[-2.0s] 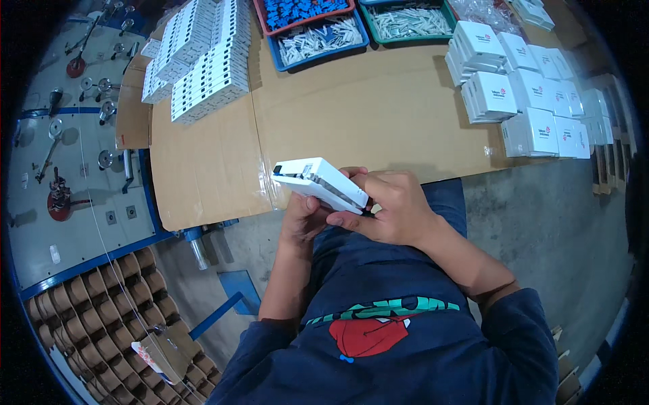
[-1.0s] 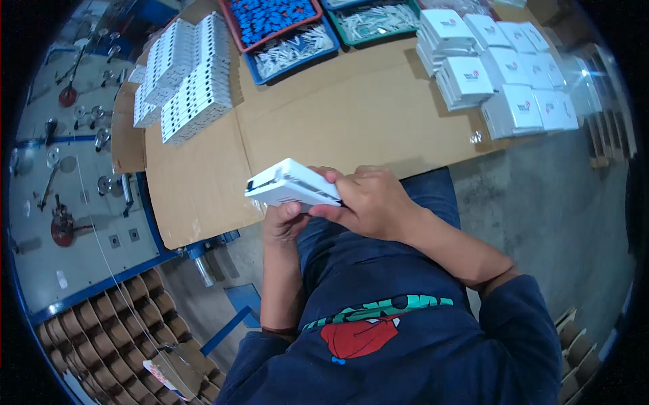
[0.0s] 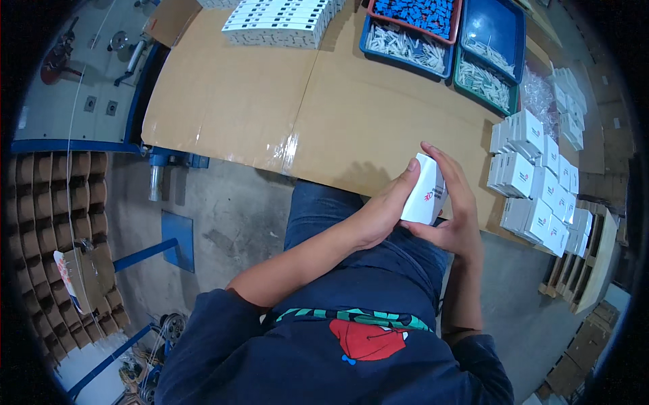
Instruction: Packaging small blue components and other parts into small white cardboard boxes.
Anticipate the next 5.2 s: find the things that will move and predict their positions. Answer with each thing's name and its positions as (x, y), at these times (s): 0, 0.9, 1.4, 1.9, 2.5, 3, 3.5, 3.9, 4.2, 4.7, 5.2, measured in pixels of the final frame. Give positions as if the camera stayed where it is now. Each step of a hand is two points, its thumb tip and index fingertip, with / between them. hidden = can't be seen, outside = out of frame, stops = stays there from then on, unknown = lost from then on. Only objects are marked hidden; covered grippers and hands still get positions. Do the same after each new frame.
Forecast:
white plastic box with printed lid: (425, 189) (416, 183) (413, 182) (410, 179) (405, 164) (371, 163) (391, 198) (401, 194) (393, 183) (403, 191) (403, 192)
left hand: (410, 157)/(436, 171) (400, 153)/(428, 161) (397, 153)/(426, 165) (418, 190)/(423, 176) (403, 177)/(406, 161) (361, 175)/(371, 153) (376, 215)/(394, 183) (382, 211)/(399, 181) (384, 201)/(396, 175) (393, 207)/(400, 179) (393, 206)/(400, 180)
right hand: (405, 221)/(431, 148) (398, 218)/(419, 144) (397, 218)/(417, 142) (399, 213)/(417, 140) (407, 192)/(427, 149) (383, 197)/(396, 193) (396, 211)/(406, 177) (401, 208)/(409, 177) (408, 198)/(431, 152) (406, 207)/(418, 176) (407, 206)/(419, 182)

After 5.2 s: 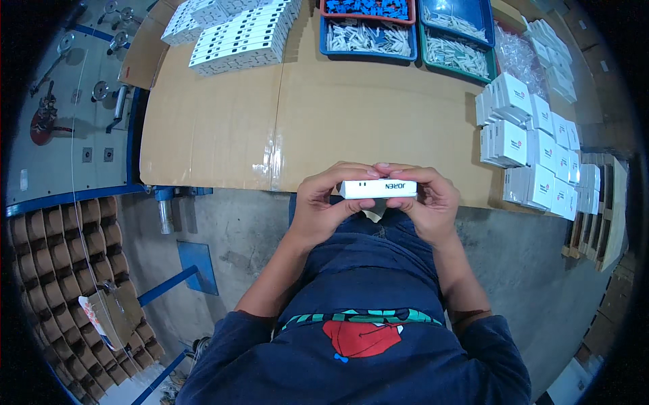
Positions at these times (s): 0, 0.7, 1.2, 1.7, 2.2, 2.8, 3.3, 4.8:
white plastic box with printed lid: (378, 189) (371, 175) (371, 188) (376, 185) (379, 187) (380, 186) (381, 177) (396, 150)
left hand: (371, 206)/(372, 178) (345, 182)/(343, 153) (360, 210)/(363, 165) (357, 200)/(357, 165) (368, 204)/(363, 168) (368, 198)/(365, 168) (367, 180)/(365, 161) (242, 128)/(244, 121)
right hand: (386, 203)/(392, 176) (382, 208)/(388, 166) (382, 204)/(380, 176) (381, 206)/(384, 176) (382, 206)/(387, 178) (384, 199)/(389, 176) (386, 188)/(389, 169) (392, 159)/(389, 154)

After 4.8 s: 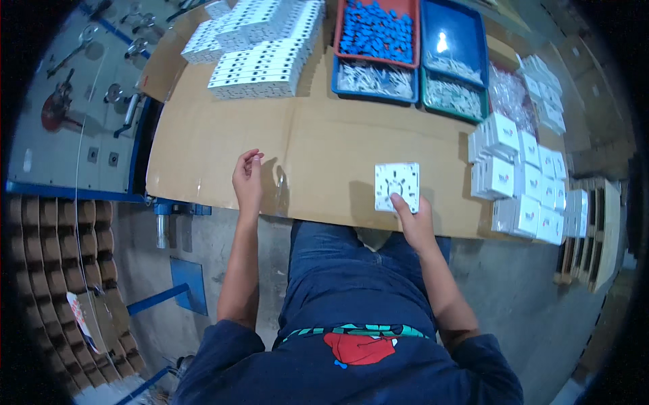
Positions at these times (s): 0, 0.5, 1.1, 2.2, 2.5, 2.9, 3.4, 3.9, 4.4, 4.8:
white plastic box with printed lid: (396, 187) (345, 142) (269, 31) (259, 35) (257, 38) (259, 36) (257, 36) stops
left hand: (256, 155)/(258, 148) (251, 158)/(244, 153) stops
right hand: (393, 195)/(390, 191) (360, 153)/(364, 131) (287, 38)/(297, 31) (280, 40)/(289, 37) (279, 42)/(289, 36) (279, 37)/(288, 37) (279, 36)/(289, 36) (243, 60)/(240, 52) (243, 59)/(242, 50) (245, 65)/(245, 57)

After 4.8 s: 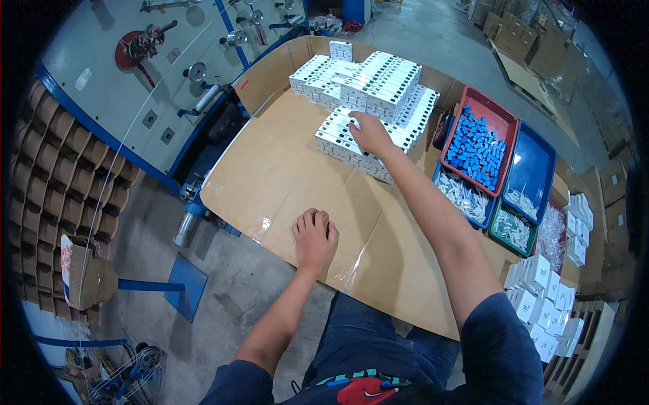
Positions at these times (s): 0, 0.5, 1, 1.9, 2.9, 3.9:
white plastic box with printed lid: (523, 305) (523, 305) (523, 305) (520, 305) (511, 315) (482, 307)
left hand: (331, 224)/(323, 215) (326, 221)/(316, 209) (291, 282)/(279, 277) (366, 332)/(346, 305) (493, 330)/(512, 287) (481, 280)/(485, 274)
right hand: (351, 126)/(351, 117) (399, 262)/(395, 257) (455, 297)/(452, 291) (502, 312)/(518, 304) (498, 348)/(511, 321) (460, 330)/(490, 294)

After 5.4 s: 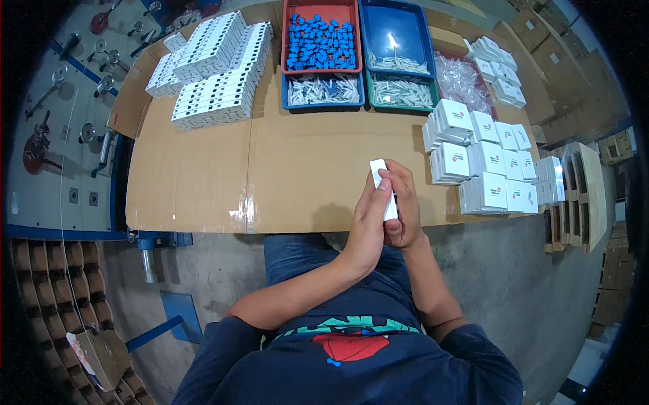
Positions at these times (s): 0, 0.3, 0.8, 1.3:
white plastic box with printed lid: (383, 189) (382, 189) (369, 179) (370, 188)
left hand: (381, 181)/(390, 168) (380, 181)/(389, 170) (384, 203)/(354, 148) (352, 177)/(369, 171)
right hand: (388, 227)/(381, 169) (391, 225)/(381, 170) (402, 209)/(386, 150) (355, 236)/(371, 156)

